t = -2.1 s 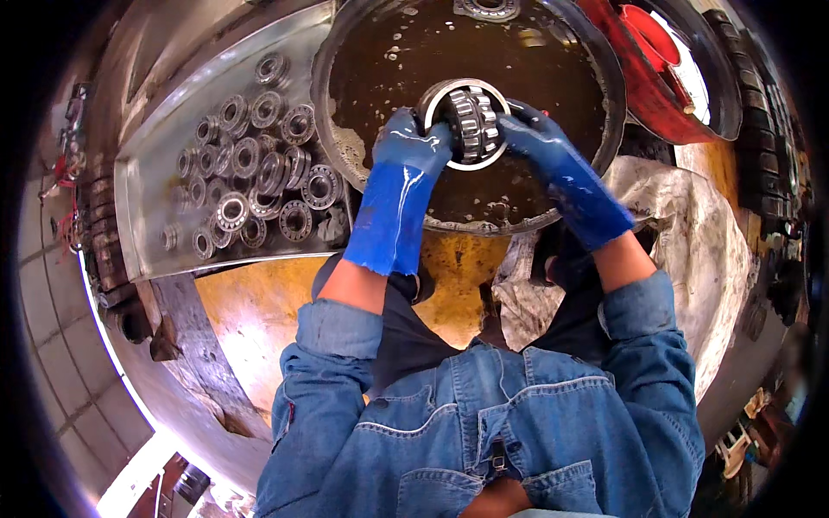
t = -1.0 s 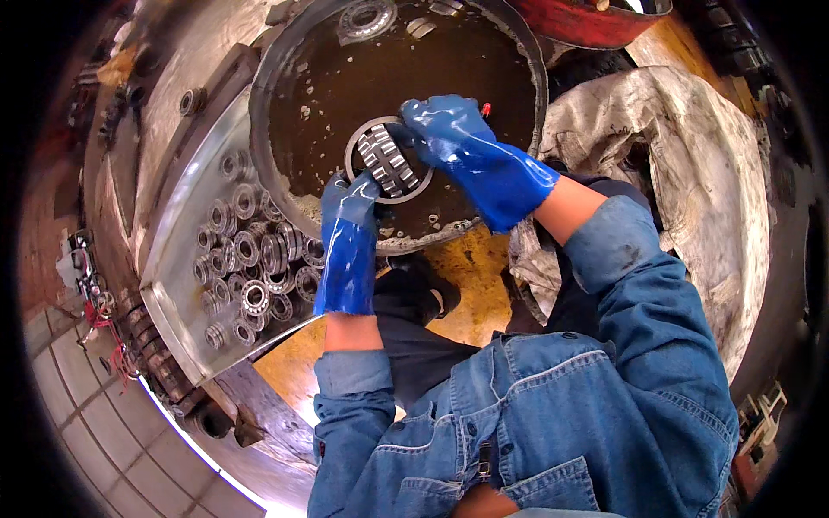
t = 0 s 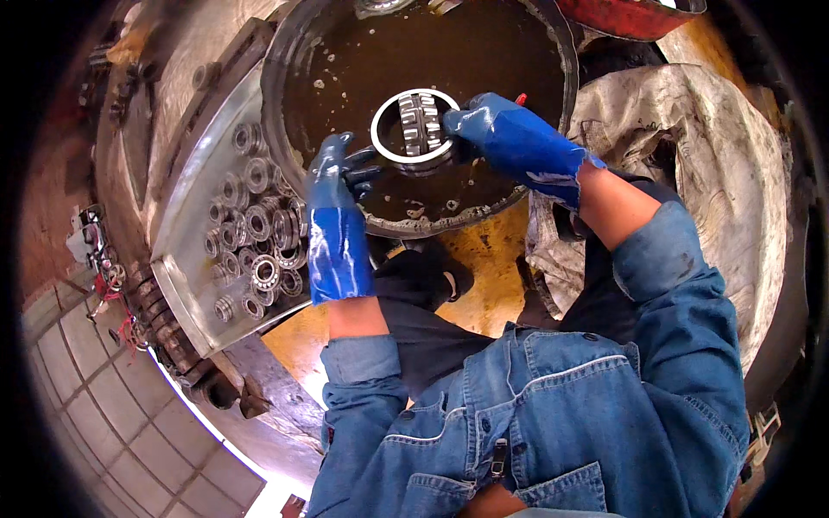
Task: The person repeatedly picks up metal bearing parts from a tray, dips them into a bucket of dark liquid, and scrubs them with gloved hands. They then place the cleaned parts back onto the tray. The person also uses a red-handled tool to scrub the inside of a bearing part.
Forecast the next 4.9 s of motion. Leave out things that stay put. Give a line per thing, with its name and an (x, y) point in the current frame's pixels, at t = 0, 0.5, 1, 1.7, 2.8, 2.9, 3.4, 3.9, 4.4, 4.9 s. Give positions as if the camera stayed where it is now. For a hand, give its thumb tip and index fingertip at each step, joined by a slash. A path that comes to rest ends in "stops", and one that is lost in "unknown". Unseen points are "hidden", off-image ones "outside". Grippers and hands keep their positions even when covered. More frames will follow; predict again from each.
large steel roller bearing: (416, 128) (419, 132) (416, 127) (409, 125) (459, 130) (458, 124) (478, 118) (462, 128) (465, 122) (489, 104)
left hand: (330, 137)/(354, 139) (363, 138)/(387, 148) (392, 143)/(407, 150) (401, 143)/(399, 143) (352, 141)/(367, 132) (349, 136)/(368, 126) (319, 142)/(338, 131) (318, 152)/(336, 139) (323, 145)/(341, 127) (332, 131)/(354, 118)
right hand: (451, 134)/(452, 144) (446, 128)/(454, 144) (443, 111)/(455, 110) (431, 116)/(438, 79) (464, 147)/(460, 140) (474, 140)/(465, 132) (506, 142)/(501, 126) (497, 149)/(492, 131) (483, 151)/(485, 132) (502, 139)/(500, 125)

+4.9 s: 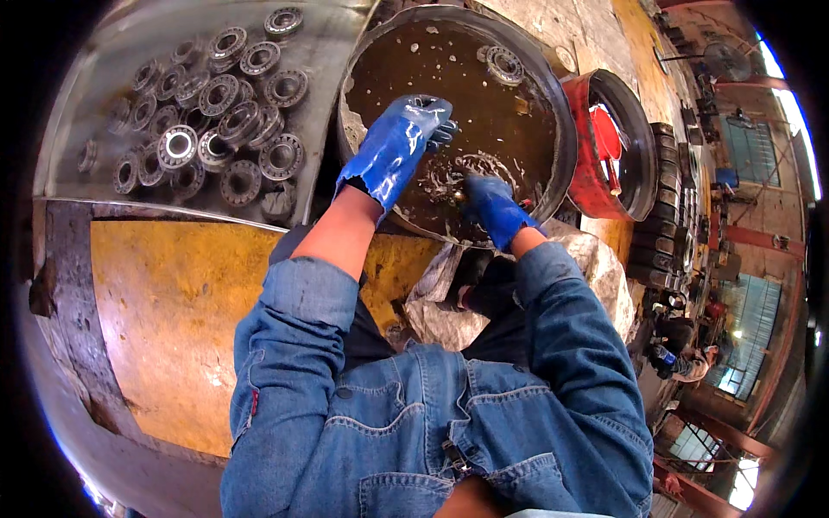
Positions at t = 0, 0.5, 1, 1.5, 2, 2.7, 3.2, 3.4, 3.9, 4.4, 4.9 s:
large steel roller bearing: (477, 179) (458, 181) (474, 176) (468, 182) (466, 176) (475, 192) (484, 192) (479, 181) (472, 180) stops

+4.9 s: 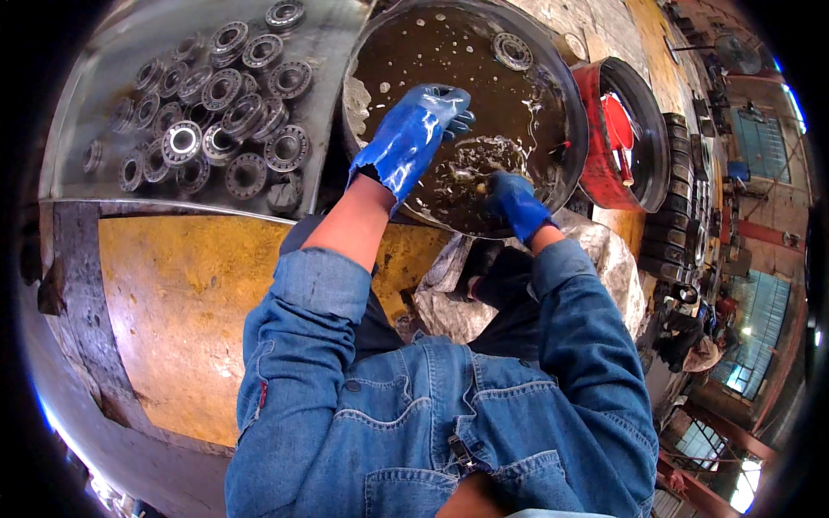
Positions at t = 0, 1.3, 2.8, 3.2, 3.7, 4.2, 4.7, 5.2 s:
large steel roller bearing: (484, 171) (488, 148) (463, 144) (480, 152) (504, 158) (500, 158) stops
left hand: (463, 96)/(467, 101) (450, 107)/(452, 115) (449, 97)/(453, 107) (477, 112)/(469, 129) (491, 124)/(498, 125) (492, 130)/(495, 131) (492, 129)/(495, 130) (472, 127)/(479, 131)
right hand: (485, 198)/(491, 188) (522, 168)/(505, 162) (525, 148)/(501, 137) (525, 143)/(501, 130) (529, 152)/(505, 133) (523, 148)/(498, 136) (524, 146)/(497, 138) (534, 142)/(510, 133)

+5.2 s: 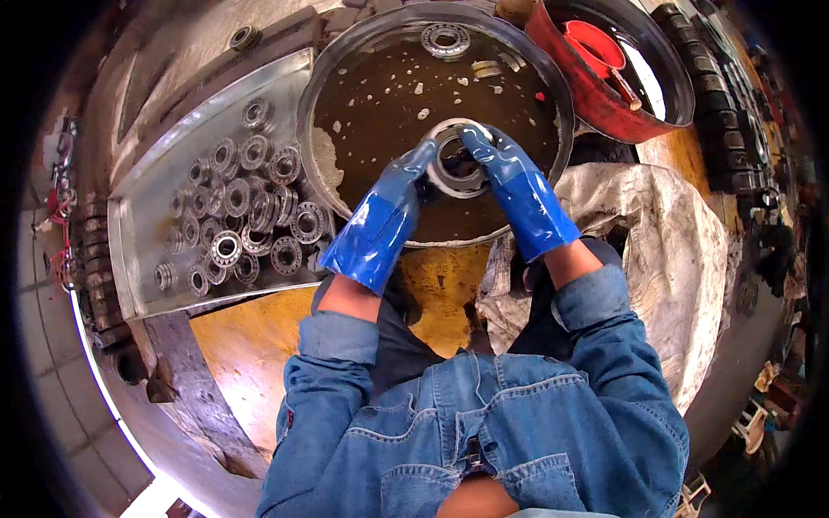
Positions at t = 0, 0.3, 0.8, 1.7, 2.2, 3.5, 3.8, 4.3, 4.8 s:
large steel roller bearing: (461, 158) (439, 160) (434, 157) (456, 161) (283, 179) (279, 132) stops
steel bearing with grooved rim: (486, 69) (486, 69) (486, 69) (486, 69) (486, 69) hidden (496, 97) (469, 142) (460, 194)
left hand: (419, 145)/(434, 143) (421, 146)/(435, 145) (422, 149)/(435, 149) (429, 156)/(443, 155) (290, 162)/(302, 148) (384, 123)/(397, 124) (382, 123)/(397, 122) (353, 121)/(368, 112) (344, 118)/(360, 112)
right hand: (480, 127)/(458, 130) (487, 127)/(461, 125) (480, 135)/(459, 125) (472, 154)/(459, 148) (473, 154)/(476, 142) (484, 72)/(487, 71) (486, 86)/(495, 81) (468, 146)/(489, 144) (449, 194)/(467, 183)

